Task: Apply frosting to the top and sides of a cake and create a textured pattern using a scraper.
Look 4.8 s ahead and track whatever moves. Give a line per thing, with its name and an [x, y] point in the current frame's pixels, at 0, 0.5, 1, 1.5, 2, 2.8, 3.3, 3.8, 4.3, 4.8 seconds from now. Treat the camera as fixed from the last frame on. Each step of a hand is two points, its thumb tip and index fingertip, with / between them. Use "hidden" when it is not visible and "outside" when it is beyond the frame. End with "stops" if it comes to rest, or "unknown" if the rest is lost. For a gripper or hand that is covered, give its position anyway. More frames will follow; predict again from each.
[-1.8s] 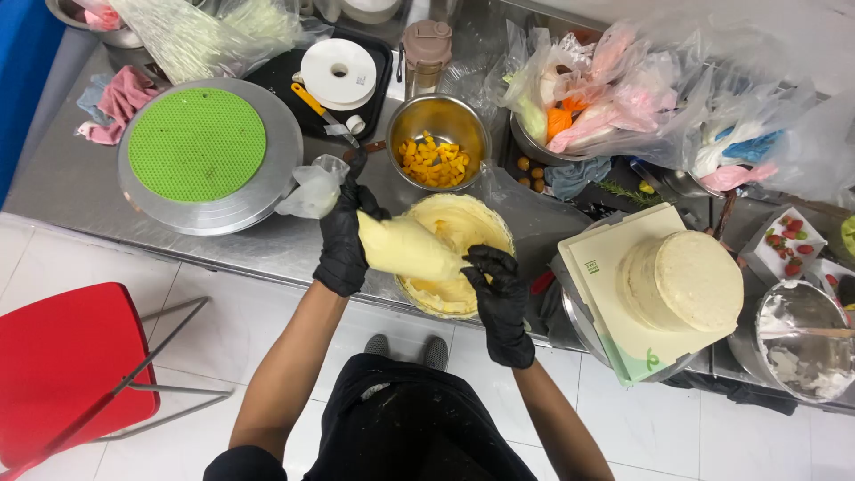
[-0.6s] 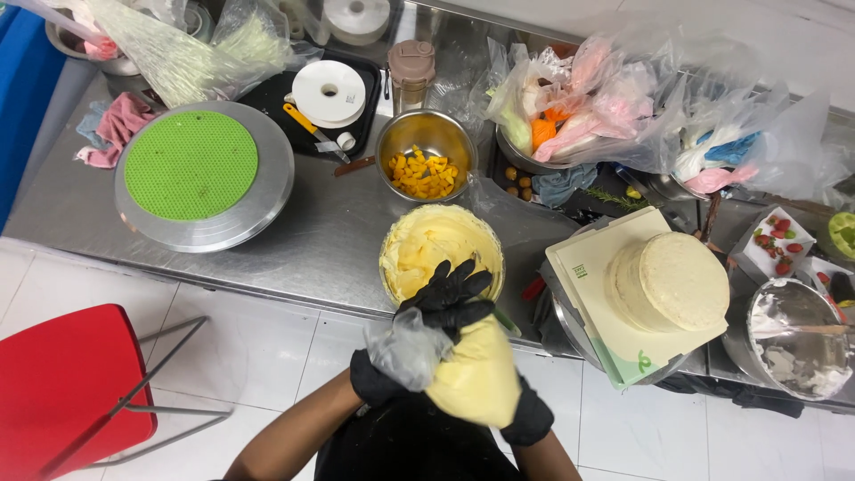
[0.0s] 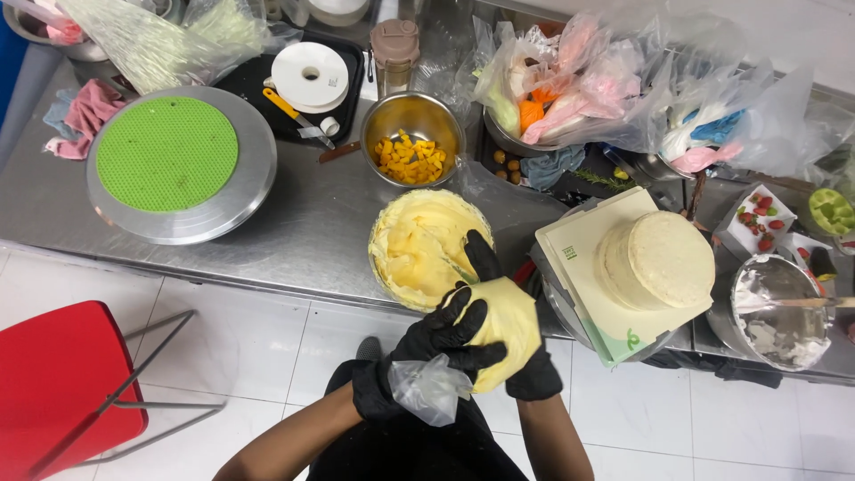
piping bag of yellow frosting: [494, 337] [484, 350] [433, 346] [520, 428] [686, 425] [718, 382] [721, 385] [726, 391] [708, 375] [693, 367]
round cake on square board: [645, 266] [645, 266] [645, 266] [645, 266] [645, 266] [674, 286] [697, 290] [701, 279] [658, 273] [654, 273]
metal cake turntable: [613, 289] [613, 289] [613, 289] [613, 289] [613, 289] [643, 295] [671, 299] [677, 290] [636, 284] [631, 287]
left hand: [478, 367]/[505, 349] [493, 379]/[509, 345] [460, 260]/[491, 265] outside [542, 401]/[549, 389] [511, 317]/[534, 321] [574, 362]/[574, 371] [566, 346]/[561, 353] [515, 316]/[515, 322] [493, 296]/[533, 310]
right hand: [477, 309]/[494, 311] [498, 331]/[501, 331] [475, 419]/[468, 391] [575, 440]/[571, 417] [756, 440]/[726, 444] [779, 382]/[753, 364] [777, 381]/[753, 379] [780, 384]/[758, 384] [771, 368]/[752, 379] [761, 362]/[746, 365]

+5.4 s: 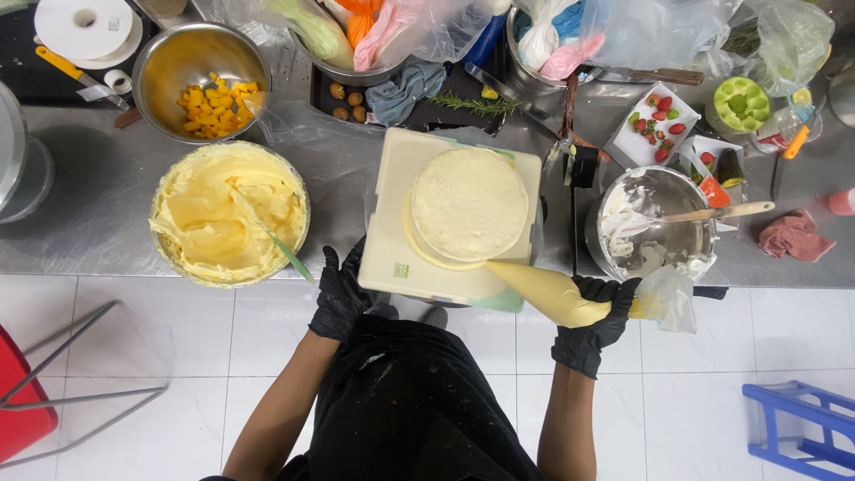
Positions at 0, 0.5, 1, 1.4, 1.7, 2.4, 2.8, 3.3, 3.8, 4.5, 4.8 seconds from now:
piping bag of yellow frosting: [568, 298] [567, 295] [570, 298] [572, 298] [569, 294] [592, 322] [548, 329] [539, 305] [527, 288] [569, 297] [572, 295]
left hand: [330, 247]/[377, 240] [333, 251]/[382, 251] [352, 256]/[399, 262] [350, 255]/[396, 256] [329, 247]/[381, 241] [444, 343]/[441, 337] [516, 331]/[525, 310] [477, 352]/[479, 338] [381, 268]/[416, 267] [354, 253]/[393, 261] [340, 251]/[391, 246]
right hand: [631, 282]/[610, 304] [629, 275]/[611, 295] [634, 276]/[617, 296] [638, 276]/[619, 296] [632, 274]/[617, 280] [635, 291]/[622, 288] [578, 313]/[564, 274] [578, 298]/[565, 283] [582, 277]/[562, 288] [630, 287]/[613, 294] [635, 286]/[620, 293]

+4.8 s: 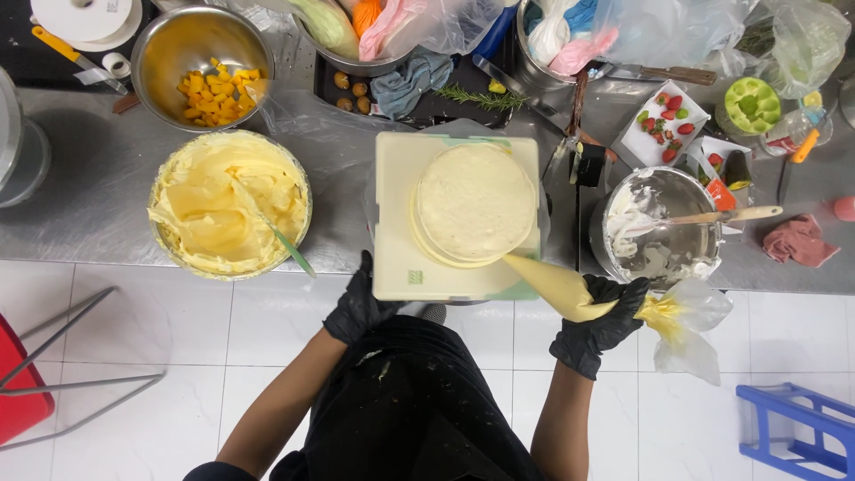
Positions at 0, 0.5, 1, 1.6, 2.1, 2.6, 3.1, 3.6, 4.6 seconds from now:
piping bag of yellow frosting: [577, 294] [577, 288] [579, 293] [601, 300] [569, 282] [588, 274] [592, 275] [589, 272] [590, 281]
left hand: [342, 242]/[393, 238] [358, 246]/[402, 251] [353, 238]/[397, 245] [386, 255]/[415, 255] [347, 236]/[385, 234] [344, 228]/[380, 230] [331, 225]/[378, 221] [322, 228]/[368, 217] [425, 284]/[430, 265]
right hand: [642, 287]/[626, 293] [643, 271]/[633, 273] [645, 275]/[633, 284] [650, 297]/[660, 271] [641, 274]/[607, 289] [662, 268]/[627, 279] [671, 265]/[630, 282] [669, 257]/[634, 270] [631, 267]/[607, 268]

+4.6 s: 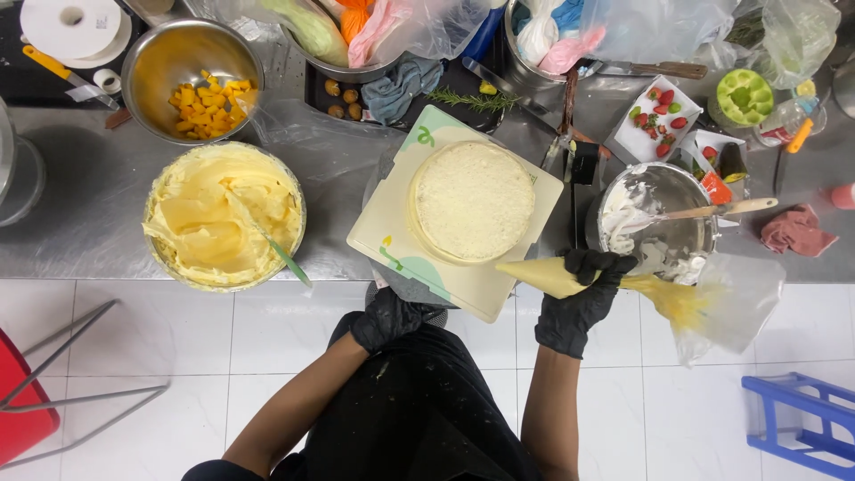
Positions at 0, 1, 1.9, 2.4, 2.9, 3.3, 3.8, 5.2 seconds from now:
piping bag of yellow frosting: [588, 279] [603, 257] [620, 264] [619, 270] [629, 273] [633, 227] [622, 198] [636, 196]
left hand: [423, 286]/[429, 267] [406, 311]/[396, 253] [345, 243]/[390, 248] [423, 291]/[416, 254] [352, 242]/[395, 245] [360, 255]/[398, 255] [364, 252]/[402, 247] [338, 244]/[384, 245]
right hand: [628, 264]/[604, 266] [662, 245]/[631, 249] [681, 249]/[659, 245] [618, 261]/[588, 267] [617, 243]/[591, 254] [625, 201]/[602, 209] [608, 180]/[597, 181] [589, 213]/[556, 232]

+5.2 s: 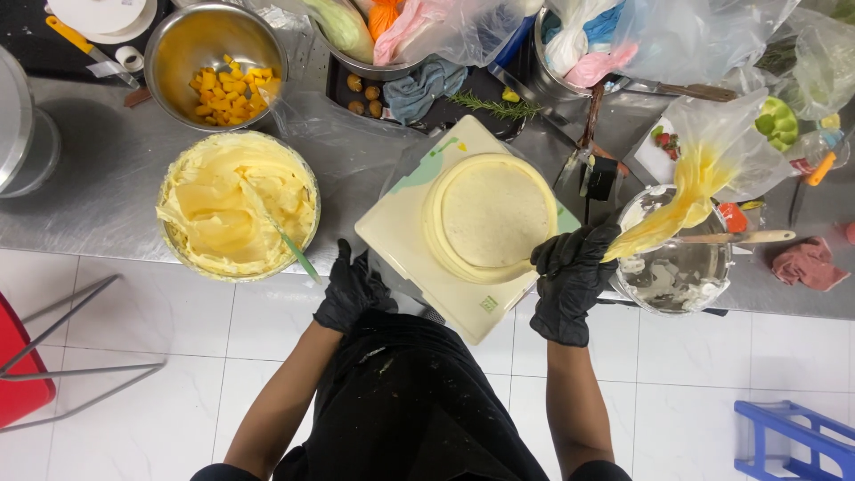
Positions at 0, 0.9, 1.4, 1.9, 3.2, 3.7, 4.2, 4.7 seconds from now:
piping bag of yellow frosting: [661, 220] [663, 132] [660, 108] [599, 89] [498, 114] stops
green-handled spatula: [287, 240] [287, 240] [287, 240] [287, 240] [287, 240] [308, 230] [303, 246] [263, 229]
left hand: [347, 240]/[392, 244] [356, 246]/[403, 249] [359, 254]/[406, 258] [369, 253]/[416, 255] [321, 292]/[351, 277] [345, 295]/[363, 293] [275, 307]/[274, 279] [316, 313]/[328, 291]
right hand: [610, 233]/[573, 249] [614, 157]/[581, 198] [576, 143]/[573, 129] [560, 127]/[538, 150] [441, 167]/[443, 152] [332, 245]/[329, 247] [321, 253]/[326, 260] [288, 246]/[274, 263]

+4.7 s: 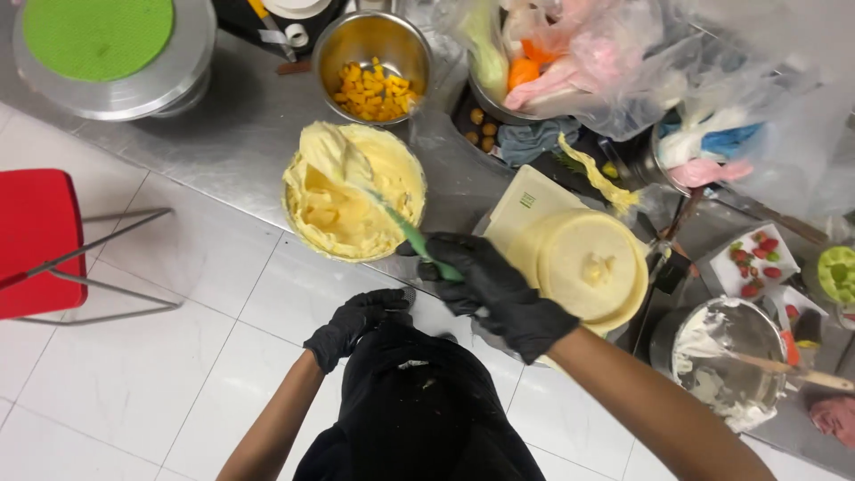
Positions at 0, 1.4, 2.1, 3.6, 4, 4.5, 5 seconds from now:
green-handled spatula: [398, 220] [387, 236] stops
long metal icing spatula: [656, 211] [656, 211] [656, 211] [656, 211] [656, 211] [656, 211] [709, 224]
left hand: [386, 307]/[400, 290] [460, 394]/[474, 378] outside [455, 344]/[449, 332] [421, 349]/[421, 350] [463, 351]/[466, 331] [484, 345]/[490, 344]
right hand: [432, 244]/[407, 254] [540, 312]/[526, 252] outside [706, 245]/[706, 248] [668, 246]/[666, 241] [681, 236]/[693, 223] [742, 253]/[726, 254]

